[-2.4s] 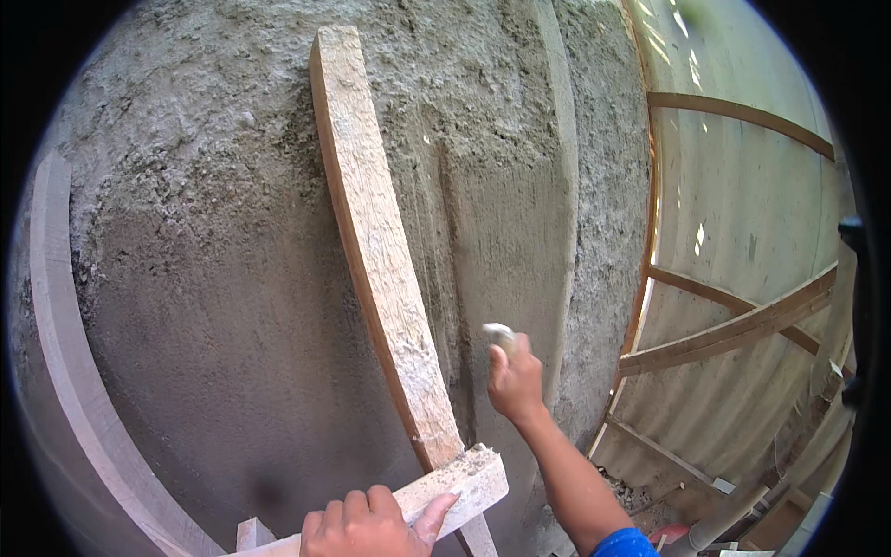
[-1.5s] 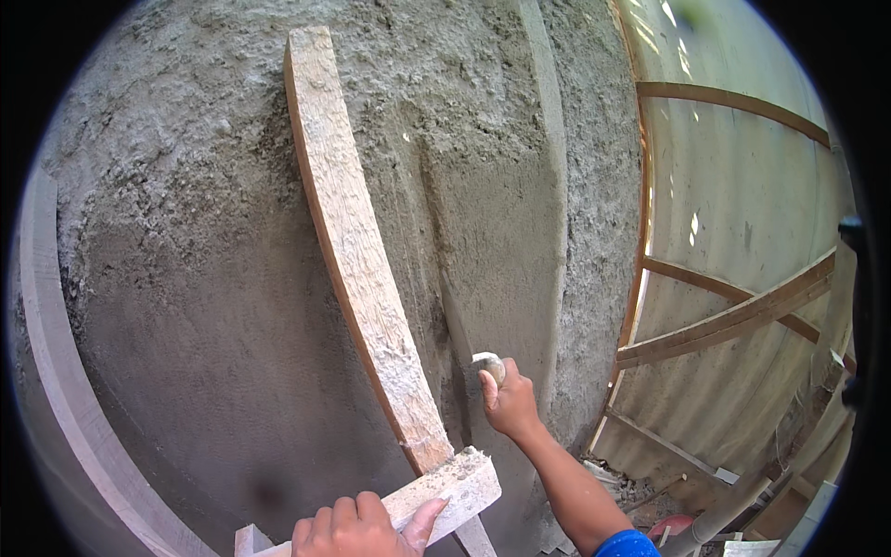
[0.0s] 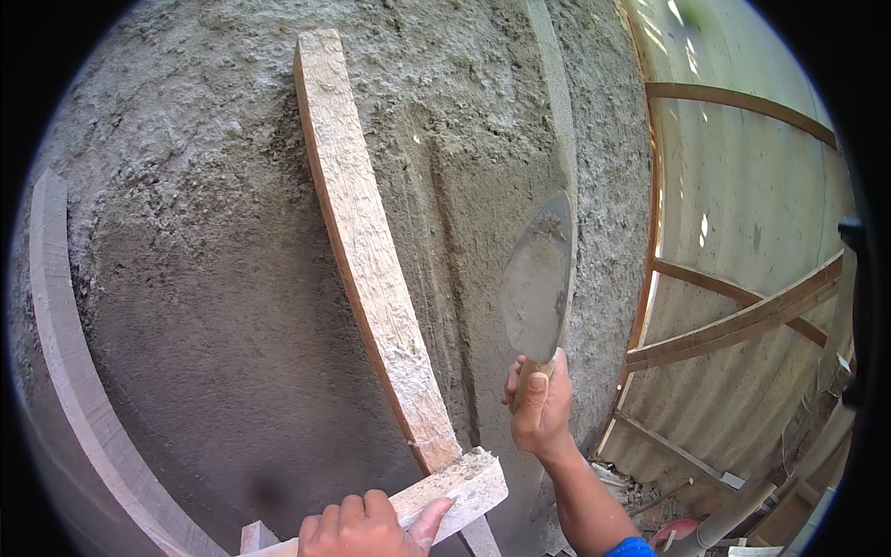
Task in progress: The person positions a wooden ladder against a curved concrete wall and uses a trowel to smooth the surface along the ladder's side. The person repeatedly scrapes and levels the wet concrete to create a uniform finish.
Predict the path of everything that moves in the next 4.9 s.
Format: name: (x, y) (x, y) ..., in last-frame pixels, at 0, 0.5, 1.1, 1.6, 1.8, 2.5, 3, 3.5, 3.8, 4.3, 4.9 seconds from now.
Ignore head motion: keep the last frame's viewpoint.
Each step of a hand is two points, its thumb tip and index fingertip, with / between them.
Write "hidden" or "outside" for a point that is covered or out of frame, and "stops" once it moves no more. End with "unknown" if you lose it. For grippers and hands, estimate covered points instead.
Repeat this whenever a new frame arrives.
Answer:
pointed metal trowel with wooden handle: (536, 306) (462, 304) (476, 314) (457, 275) (462, 291) (540, 334) (474, 369) (512, 403) (519, 414) (497, 379) (510, 362)
right hand: (527, 374)/(518, 360) (492, 353)/(505, 346) (490, 347)/(504, 341) (489, 328)/(504, 323) (488, 327)/(505, 325) (506, 374)/(517, 367) (488, 399)/(501, 391) (487, 408)/(503, 401) (488, 413)/(501, 404) (490, 408)/(505, 399) (499, 399)/(507, 390)

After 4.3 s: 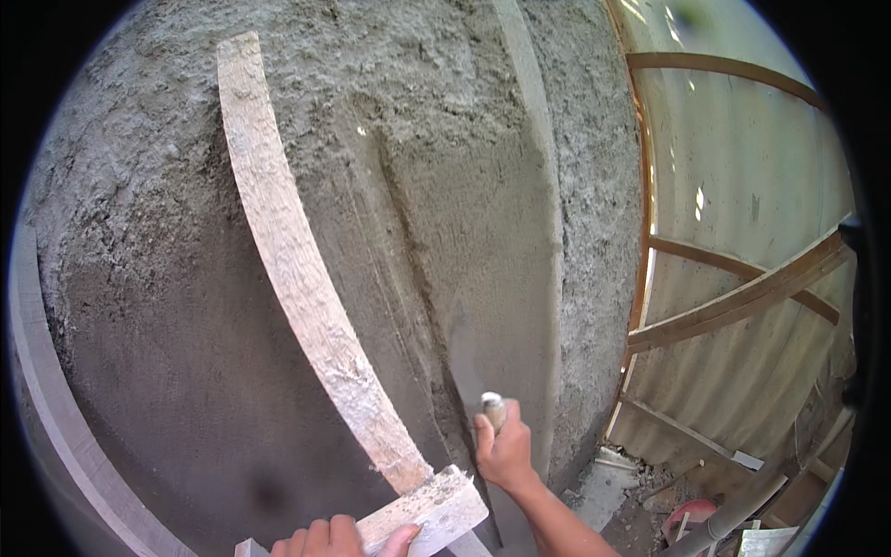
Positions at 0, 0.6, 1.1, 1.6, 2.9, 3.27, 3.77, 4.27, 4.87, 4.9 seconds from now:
pointed metal trowel with wooden handle: (483, 380) (494, 362) (433, 360) (452, 375) (505, 411) (506, 405) (473, 389) (454, 363) (501, 321) (430, 318)
right hand: (477, 412)/(494, 400) (484, 403)/(493, 392) (465, 409)/(482, 395) (470, 407)/(486, 399) (483, 429)/(489, 414) (475, 428)/(487, 415) (477, 421)/(488, 411) (474, 399)/(487, 386) (464, 355)/(480, 354) (458, 357)/(476, 354)

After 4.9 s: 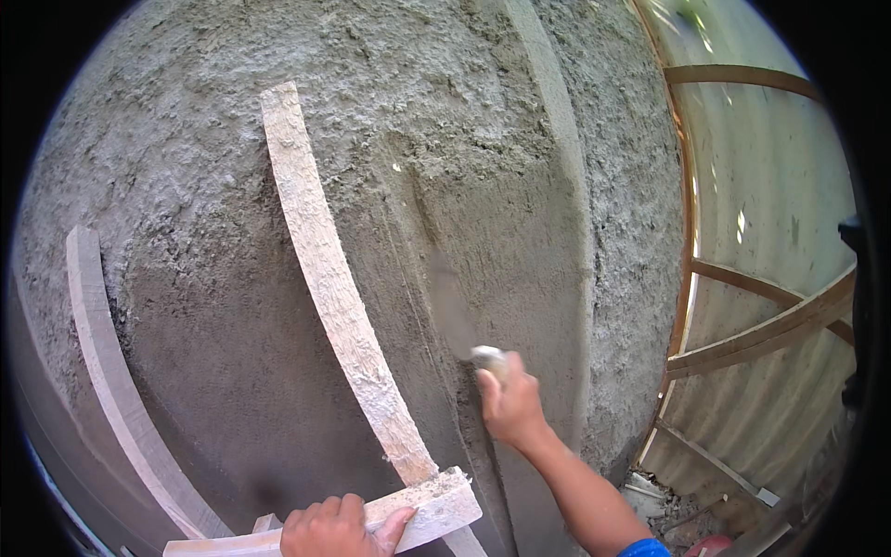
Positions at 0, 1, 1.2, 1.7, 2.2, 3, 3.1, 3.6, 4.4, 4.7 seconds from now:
pointed metal trowel with wooden handle: (461, 334) (536, 236) (460, 242) (437, 219) (425, 231) (427, 158) (425, 166) (415, 183) (411, 156) (417, 130)
right hand: (482, 372)/(501, 371) (545, 330)/(542, 324) (499, 312)/(506, 306) (472, 290)/(487, 291) (464, 288)/(482, 289) (452, 242)/(472, 245) (449, 242)/(471, 245) (454, 235)/(481, 244) (441, 221)/(471, 223) (445, 210)/(476, 213)

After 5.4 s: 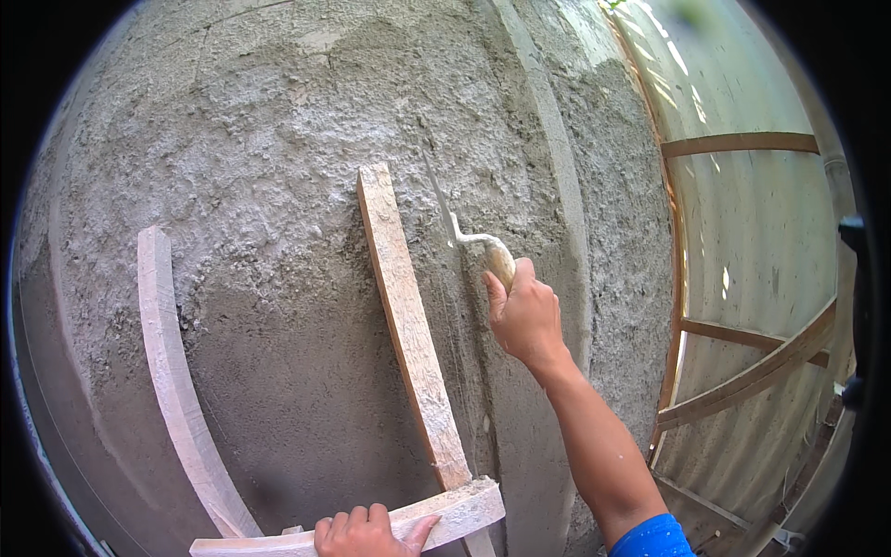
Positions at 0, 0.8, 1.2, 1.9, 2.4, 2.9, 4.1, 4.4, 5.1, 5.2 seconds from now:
pointed metal trowel with wooden handle: (452, 223) (456, 267) (453, 279) (450, 280) (510, 249) (454, 296) (453, 274) (452, 263) (453, 248) (476, 214)
right hand: (484, 282)/(508, 284) (493, 307)/(497, 330) (482, 319)/(498, 330) (483, 316)/(497, 325) (491, 316)/(499, 329) (485, 336)/(503, 345) (483, 311)/(504, 318) (485, 303)/(507, 310) (484, 288)/(507, 295) (492, 279)/(508, 285)

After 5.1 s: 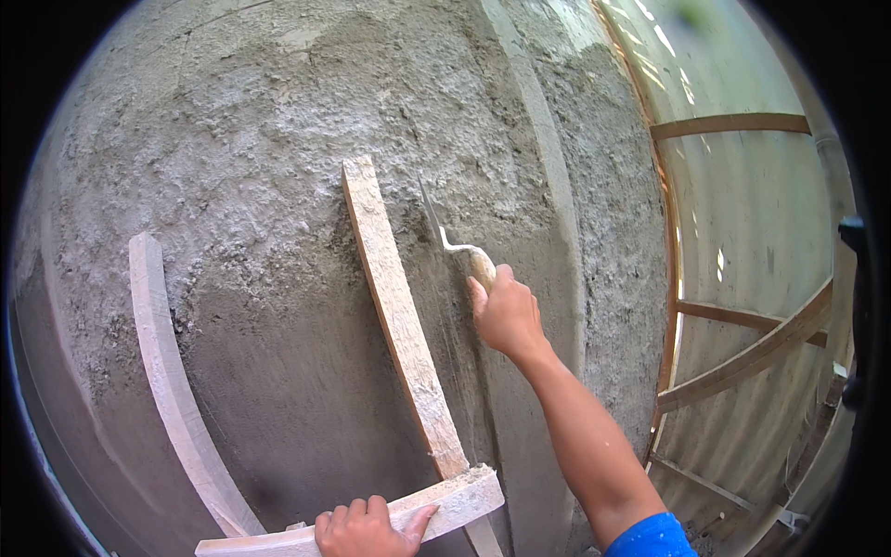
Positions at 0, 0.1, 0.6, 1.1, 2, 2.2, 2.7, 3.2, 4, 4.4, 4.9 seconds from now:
pointed metal trowel with wooden handle: (441, 237) (462, 201) (467, 194) (442, 228) (442, 262) (463, 262) (449, 279) (502, 272) (455, 325) (451, 303) (523, 259)
right hand: (474, 275)/(498, 281) (480, 266)/(498, 271) (471, 272)/(488, 277) (471, 270)/(490, 278) (471, 301)/(489, 305) (468, 316)/(484, 319) (475, 325)/(493, 330) (475, 335)/(491, 341) (477, 358)/(498, 361) (478, 337)/(495, 343) (484, 318)/(497, 324)

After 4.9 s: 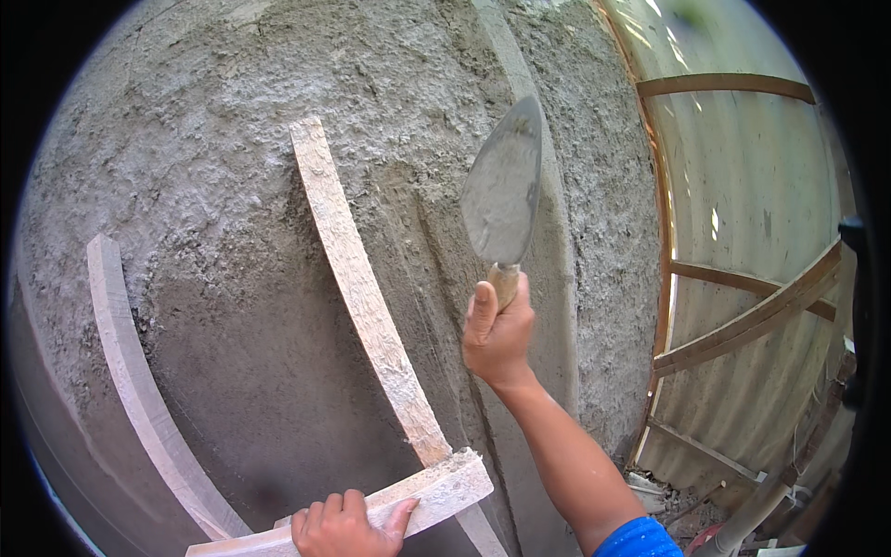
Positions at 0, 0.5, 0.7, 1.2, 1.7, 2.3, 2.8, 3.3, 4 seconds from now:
pointed metal trowel with wooden handle: (501, 216) (416, 234) (413, 246) (429, 229) (485, 230) (445, 230) (436, 270) (504, 406) (556, 516)
right hand: (459, 284)/(476, 290) (451, 280)/(473, 286) (446, 283)/(468, 289) (461, 286)/(475, 299) (480, 305)/(488, 309) (460, 290)/(479, 288) (466, 309)/(487, 307) outside (525, 551)/(526, 556)

